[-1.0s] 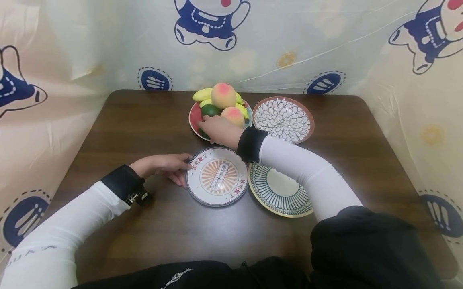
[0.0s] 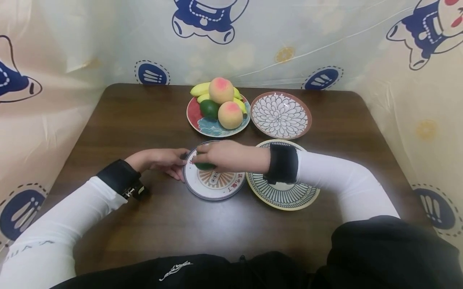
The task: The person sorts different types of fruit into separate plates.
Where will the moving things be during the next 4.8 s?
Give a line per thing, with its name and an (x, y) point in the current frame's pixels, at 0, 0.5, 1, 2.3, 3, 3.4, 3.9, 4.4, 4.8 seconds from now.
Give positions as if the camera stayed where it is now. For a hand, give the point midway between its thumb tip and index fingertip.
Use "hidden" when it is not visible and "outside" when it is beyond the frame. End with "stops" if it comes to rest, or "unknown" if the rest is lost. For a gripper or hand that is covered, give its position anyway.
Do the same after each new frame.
green avocado: (205, 163) (210, 185) (215, 184) stops
green avocado: (209, 108) (209, 108) (209, 108) (204, 105) (197, 101) (212, 131) (216, 157) (217, 164) (221, 164)
right hand: (202, 166) (205, 188) (203, 188) (197, 110) (193, 102) (205, 131) (211, 160) (212, 167) (215, 163)

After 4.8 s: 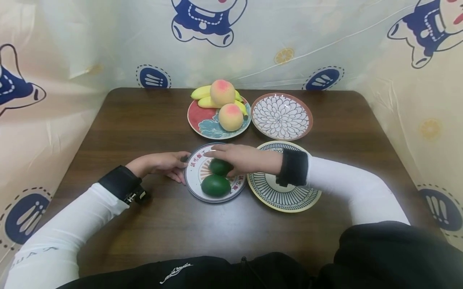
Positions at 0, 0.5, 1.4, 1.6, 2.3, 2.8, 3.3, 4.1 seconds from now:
pink-yellow peach: (223, 92) (223, 92) (223, 92) (223, 92) (230, 93) (233, 79) (290, 129) (280, 161)
right hand: (216, 165) (307, 150) (309, 179) stops

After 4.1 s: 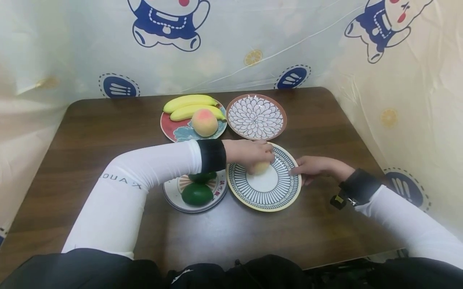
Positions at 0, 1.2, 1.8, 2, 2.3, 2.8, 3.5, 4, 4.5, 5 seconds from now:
pink-yellow peach: (205, 123) (205, 123) (208, 125) (208, 125) (208, 124) (259, 115) (283, 177) (277, 191) stops
left hand: (262, 168) (220, 109) (211, 125) (210, 126) (211, 125) (260, 120) (286, 183) (281, 197) (280, 198) (243, 108)
right hand: (287, 177) (288, 177) (287, 176) (287, 176) (287, 176) (288, 177) (290, 176) (289, 175) (290, 175) (290, 137)

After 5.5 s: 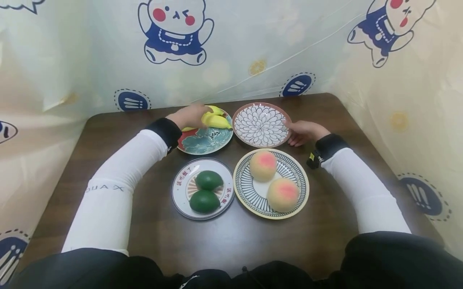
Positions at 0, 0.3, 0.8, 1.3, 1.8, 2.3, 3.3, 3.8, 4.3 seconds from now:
yellow banana: (211, 120) (212, 122) (212, 124) (254, 83) (265, 108) (267, 117) (261, 118) stops
left hand: (207, 120) (207, 124) (208, 122) (248, 82) (261, 106) (262, 115) (203, 112) (201, 114) unknown

